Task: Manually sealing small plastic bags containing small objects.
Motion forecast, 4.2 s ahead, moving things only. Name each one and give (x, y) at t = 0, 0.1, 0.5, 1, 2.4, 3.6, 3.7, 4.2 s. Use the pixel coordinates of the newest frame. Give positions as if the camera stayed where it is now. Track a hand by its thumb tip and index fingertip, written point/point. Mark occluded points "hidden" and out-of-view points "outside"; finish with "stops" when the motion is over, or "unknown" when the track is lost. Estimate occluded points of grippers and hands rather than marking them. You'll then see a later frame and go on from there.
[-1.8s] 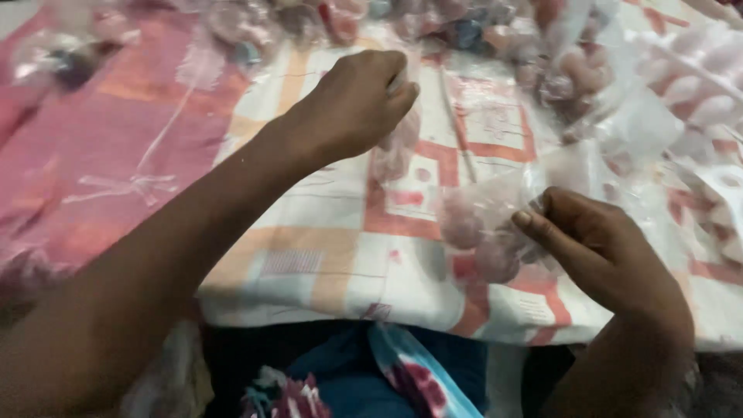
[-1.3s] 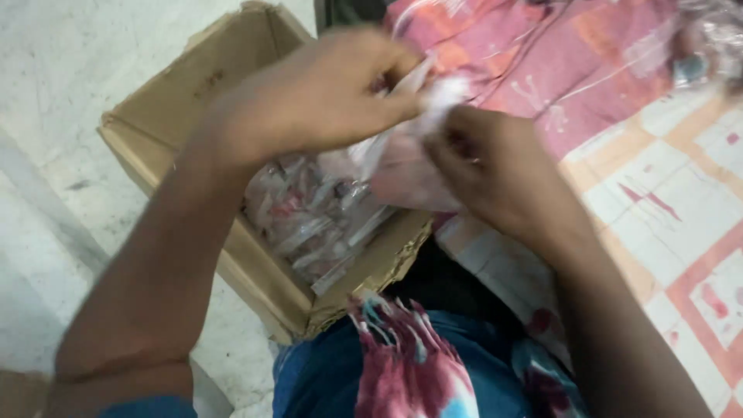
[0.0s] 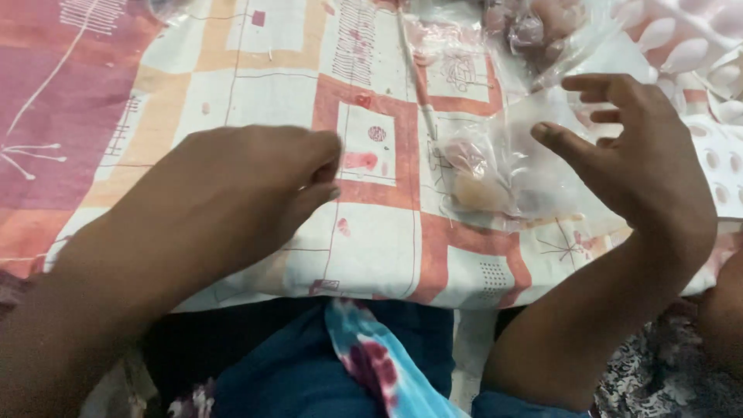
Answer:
frosted bag of cream and pink pieces: (505, 165) (505, 165) (484, 108) (363, 124) (387, 68) (375, 62) (374, 69) (388, 77)
left hand: (333, 199)/(316, 178) (396, 162)/(382, 150) (432, 99)/(432, 11) (392, 95)/(411, 52) (318, 26)/(348, 22) (321, 23)/(326, 13) (313, 25)/(326, 27) (376, 68)/(371, 54)
right hand: (534, 136)/(578, 85) (533, 156)/(589, 104) (519, 75)/(520, 58) (413, 48)/(393, 28) (463, 6)/outside (434, 25)/(429, 13) (437, 31)/(432, 21) (427, 42)/(425, 24)

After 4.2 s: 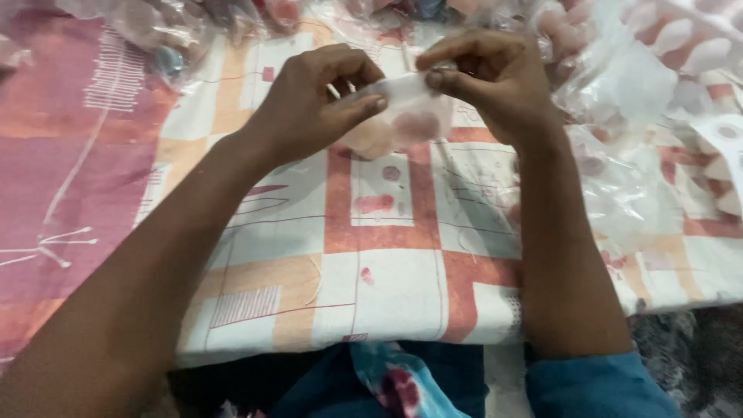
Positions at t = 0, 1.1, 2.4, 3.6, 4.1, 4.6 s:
frosted bag of cream and pink pieces: (397, 116) outside hidden hidden hidden hidden
small zip bag of mauve pieces: hidden hidden hidden (412, 100) (416, 78) (428, 62)
large frosted bag of reddish and cream pieces: hidden hidden hidden (402, 144) (426, 127) (415, 118)
left hand: (385, 108)/(380, 94) outside (324, 211)/(316, 190) (425, 83)/(408, 52) (412, 156)/(443, 55) unknown
right hand: (434, 80)/(431, 62) outside (479, 146)/(483, 120) (416, 76)/(423, 66) (450, 45)/(455, 37) (458, 50)/(448, 55)

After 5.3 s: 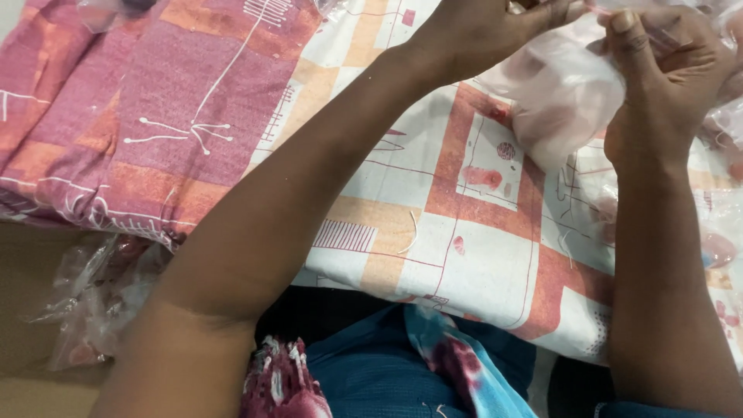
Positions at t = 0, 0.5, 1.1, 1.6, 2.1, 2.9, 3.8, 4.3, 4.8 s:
small zip bag of mauve pieces: (586, 58) (561, 65) (559, 64) (561, 67) (560, 73) (531, 93) (505, 34) (178, 203) outside
large frosted bag of reddish and cream pieces: (550, 110) (525, 118) (520, 121) (508, 130) (495, 129) (487, 155) (487, 155) hidden hidden
left hand: (579, 26)/(560, 14) (575, 4)/(559, 9) (570, 3)/(550, 13) outside/(553, 21) (580, 13)/(571, 30) (527, 33)/(539, 24) outside (177, 136)/(138, 135) outside
right hand: (622, 28)/(616, 44) (606, 41)/(599, 50) (601, 39)/(594, 54) (631, 46)/(622, 64) (639, 36)/(630, 62) (610, 50)/(605, 40) (596, 53)/(625, 25) unknown

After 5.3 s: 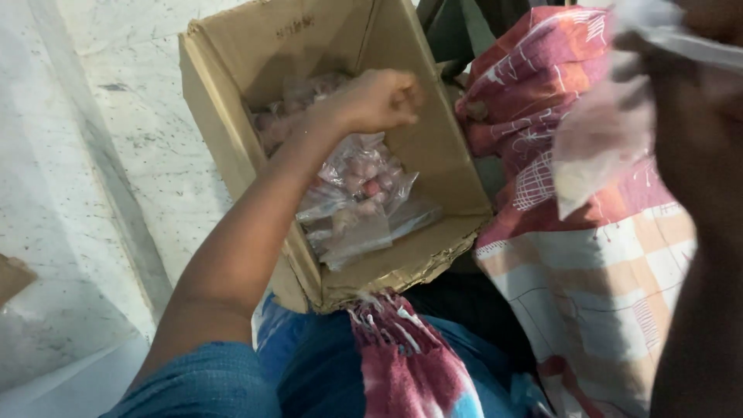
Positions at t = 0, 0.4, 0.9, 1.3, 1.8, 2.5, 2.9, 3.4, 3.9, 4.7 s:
large frosted bag of reddish and cream pieces: hidden (631, 130) outside outside outside outside outside outside outside outside
left hand: (408, 122)/(410, 94) (527, 118)/outside outside outside outside outside outside outside outside outside

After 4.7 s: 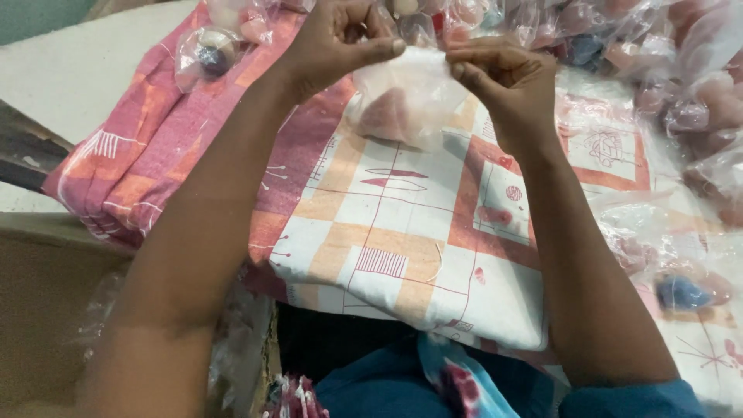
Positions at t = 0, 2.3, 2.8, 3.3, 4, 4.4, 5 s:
large frosted bag of reddish and cream pieces: (402, 99) (402, 117) (392, 134) (47, 385) hidden hidden hidden
small zip bag of round pink pieces: (627, 246) (627, 246) (627, 246) (627, 246) (627, 246) (627, 246) (554, 156)
right hand: (459, 65)/(456, 57) (439, 94)/(443, 100) (439, 95)/(428, 97) (61, 359)/(33, 335) (115, 369)/(120, 355) (689, 160)/(714, 145) (623, 107)/(613, 125)

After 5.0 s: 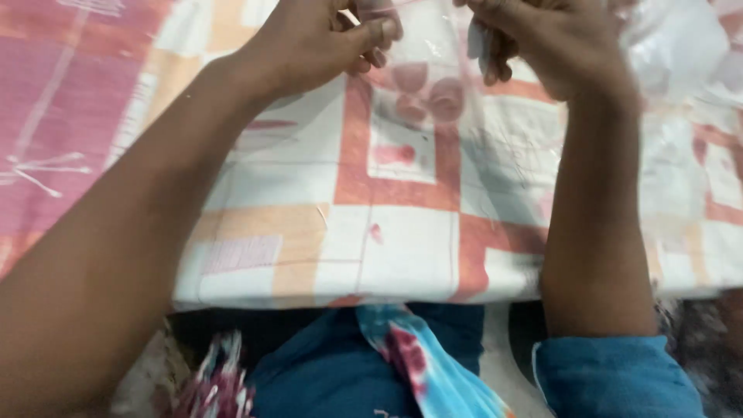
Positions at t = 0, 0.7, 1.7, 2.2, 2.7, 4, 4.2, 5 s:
small zip bag of round pink pieces: (426, 72) (396, 74) (381, 68) (379, 73) (379, 81) (391, 81) (388, 73) (381, 46)
left hand: (393, 42)/(390, 36) (388, 20)/(384, 11) (374, 31)/outside (381, 32)/(373, 3) (396, 56)/(366, 14) (387, 21)/outside (373, 14)/outside outside
right hand: (474, 1)/(468, 26) (413, 19)/(406, 21) (411, 13)/(404, 3) (397, 31)/(392, 27) (395, 29)/(383, 25) (412, 14)/(414, 17) (424, 7)/(420, 11) (433, 6)/(426, 6)

